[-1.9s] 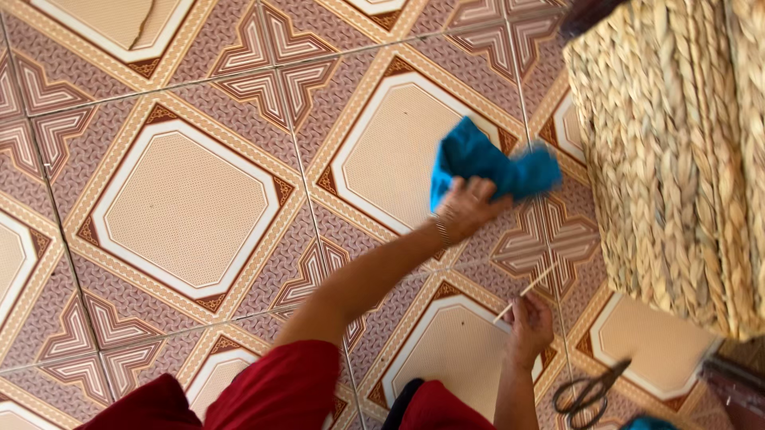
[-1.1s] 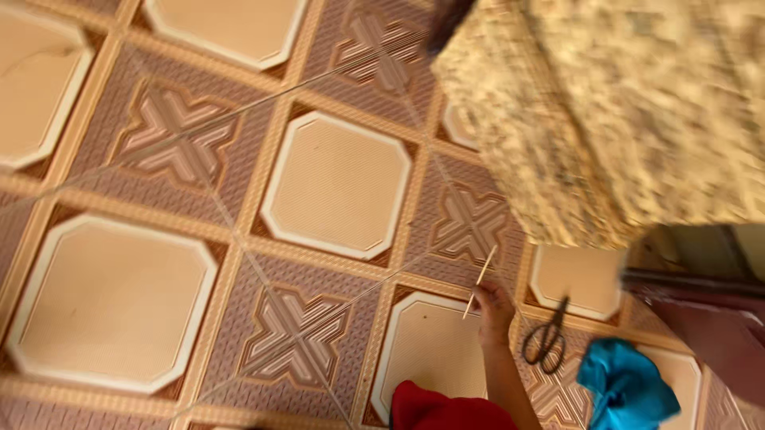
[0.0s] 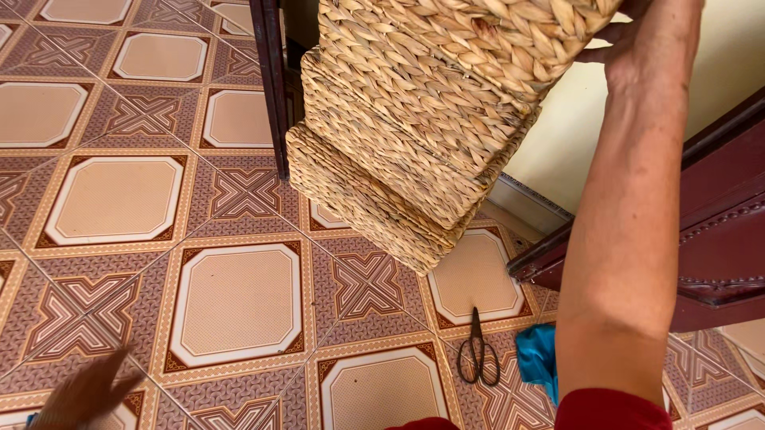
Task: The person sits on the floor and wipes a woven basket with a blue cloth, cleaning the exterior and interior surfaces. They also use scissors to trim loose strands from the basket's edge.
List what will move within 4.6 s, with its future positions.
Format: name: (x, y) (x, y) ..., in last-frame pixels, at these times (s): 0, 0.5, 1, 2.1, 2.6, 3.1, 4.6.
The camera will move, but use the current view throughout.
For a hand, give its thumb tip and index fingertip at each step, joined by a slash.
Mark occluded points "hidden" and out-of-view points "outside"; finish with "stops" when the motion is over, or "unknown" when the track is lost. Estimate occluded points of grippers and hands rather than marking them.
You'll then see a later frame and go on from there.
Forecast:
blue wiping cloth: hidden hidden outside (28, 413) outside outside (50, 333)
rectangular woven basket: (502, 36) (363, 82) (179, 228) (176, 310) (54, 379) (54, 379) (155, 311)
left hand: (210, 305)/(192, 278) outside (46, 322)/(30, 322) outside outside outside/(28, 351) outside/(35, 397)
right hand: outside (509, 123)/(566, 21) (355, 201)/(334, 170) (247, 234)/(253, 229) (65, 325)/(61, 237) (63, 393)/(41, 313) (134, 329)/(105, 310)

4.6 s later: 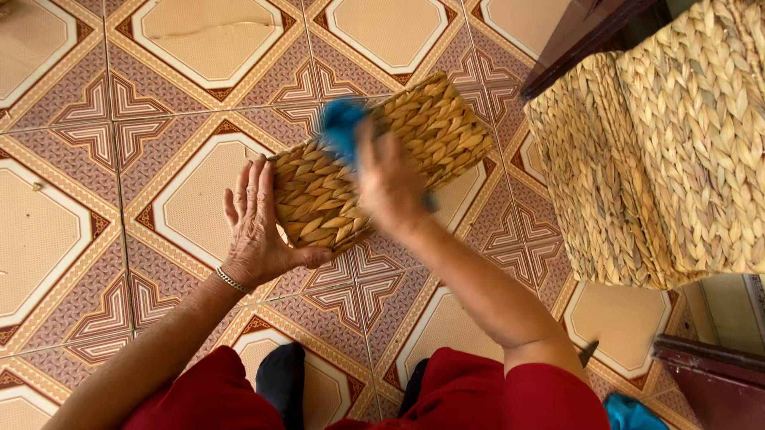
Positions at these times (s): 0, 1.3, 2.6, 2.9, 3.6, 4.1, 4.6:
blue wiping cloth: (347, 129) (477, 120) (348, 219) (468, 135) (486, 130) (361, 214) (480, 137)
rectangular woven basket: (377, 165) (359, 159) (386, 187) (362, 179) (362, 164) (375, 159) (333, 168)
left hand: (327, 261)/(273, 168) (297, 214)/(254, 153) (278, 180)/(281, 213) (270, 171)/(277, 200) (263, 178)/(274, 184) (264, 174)/(273, 180) (224, 161)/(232, 168)
right hand: (364, 168)/(360, 137) (455, 137)/(489, 104) (368, 228)/(370, 208) (458, 141)/(471, 130) (471, 139)/(476, 134) (372, 231)/(367, 200) (466, 151)/(488, 118)

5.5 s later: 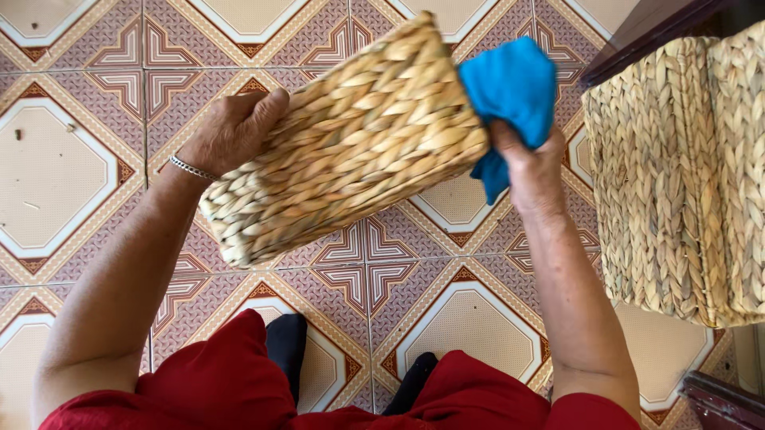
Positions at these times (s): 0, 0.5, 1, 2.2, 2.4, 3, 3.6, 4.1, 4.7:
blue wiping cloth: (510, 102) (412, 142) (362, 159) (394, 116) (398, 110) (362, 106) (524, 97) (463, 146) (458, 156)
rectangular woven basket: (347, 143) (301, 177) (343, 140) (339, 151) (339, 152) (290, 150) (398, 137) (440, 149) (453, 145)
white floral cloth: hidden outside outside outside (6, 384) outside (202, 379) stops
left hand: (280, 94)/(280, 112) (294, 75)/(296, 95) (253, 79)/(276, 86) (71, 384)/(57, 380) (107, 425)/(105, 424) (137, 415)/(141, 409) (336, 69)/(340, 90) (395, 110)/(378, 136) (382, 102)/(365, 136)
right hand: (495, 126)/(495, 112) (420, 164)/(435, 134) (401, 177)/(405, 130) unknown

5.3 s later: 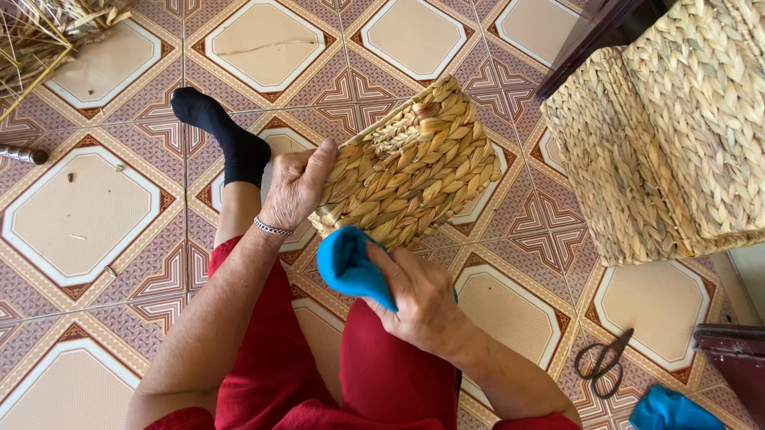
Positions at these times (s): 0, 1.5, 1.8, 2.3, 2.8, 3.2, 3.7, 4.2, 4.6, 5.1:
blue wiping cloth: (355, 265) (361, 177) (449, 167) (507, 155) (409, 162) (435, 134) stops
rectangular woven basket: (404, 165) (260, 255) (294, 222) (376, 186) (374, 172) (373, 167) (376, 166) (366, 167) stops
left hand: (331, 144)/(324, 177) (167, 200)/(192, 239) (189, 195)/(197, 224) (282, 222)/(286, 239) (272, 196)/(280, 212) (312, 156)/(324, 143) (336, 165)/(341, 160) (279, 129)/(283, 106) (336, 167)/(342, 162) (338, 166)/(339, 150)
right hand: (370, 280)/(382, 245) (360, 191)/(375, 177) (449, 150)/(446, 148) (494, 151)/(504, 139) (408, 175)/(417, 163) (432, 148)/(450, 132) stops

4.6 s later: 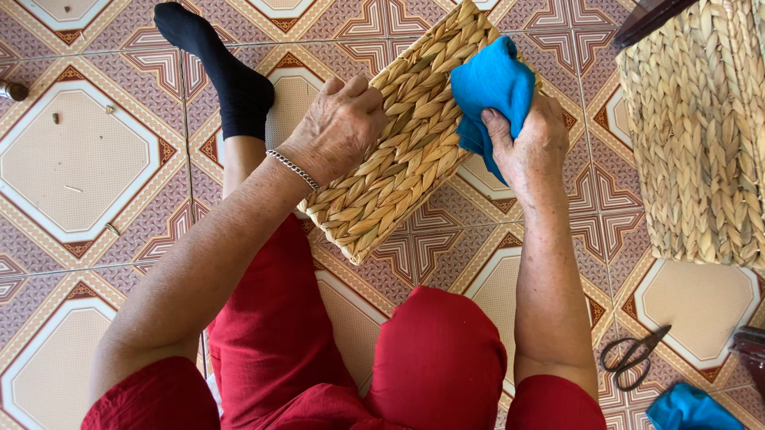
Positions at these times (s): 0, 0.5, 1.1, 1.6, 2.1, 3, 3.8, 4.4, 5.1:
blue wiping cloth: (491, 96) (492, 94) (494, 95) (324, 222) (499, 54) (536, 126) (546, 145) stops
rectangular woven basket: (409, 134) (405, 132) (386, 133) (408, 127) (395, 149) (389, 172) (400, 174) (402, 175) (406, 180)
left hand: (365, 129)/(372, 124) (367, 128)/(369, 109) (240, 99)/(246, 106) (305, 142)/(320, 168) (317, 151)/(322, 179) (312, 172)/(323, 180) (430, 116)/(436, 102) (449, 110)/(449, 101) (477, 101)/(467, 86)
right hand: (484, 113)/(512, 93) (486, 111)/(515, 95) (482, 112)/(508, 92) (345, 229)/(353, 210) (490, 52)/(497, 52) (539, 116)/(530, 117) (543, 142)/(540, 141) stops

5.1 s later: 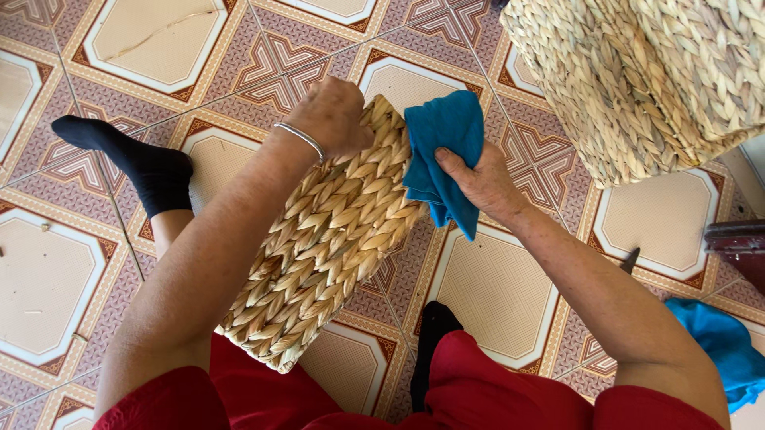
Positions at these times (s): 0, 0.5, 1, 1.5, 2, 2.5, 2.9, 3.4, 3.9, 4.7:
blue wiping cloth: (443, 153) (419, 122) (199, 383) (297, 157) (338, 109) (171, 328) (308, 140) (360, 122) (291, 221) (471, 149)
rectangular woven basket: (325, 236) (290, 219) (285, 212) (283, 232) (272, 225) (286, 202) (266, 220) (270, 209) (274, 219) (283, 214)
left hand: (364, 133)/(349, 121) (250, 195)/(243, 174) (165, 240)/(181, 251) (158, 244)/(182, 254) (163, 244)/(183, 250) (158, 240)/(181, 243) (156, 237)/(174, 247) (147, 238)/(147, 242) (258, 301)/(173, 275) (214, 257)/(152, 213)
right hand: (438, 154)/(439, 151) (416, 134)/(426, 119) (242, 335)/(216, 324) (313, 176)/(321, 164) (328, 115)/(347, 106) (214, 314)/(197, 308) (312, 160)/(322, 150) (364, 138)/(377, 131) (316, 227)/(312, 202) (461, 133)/(461, 115)

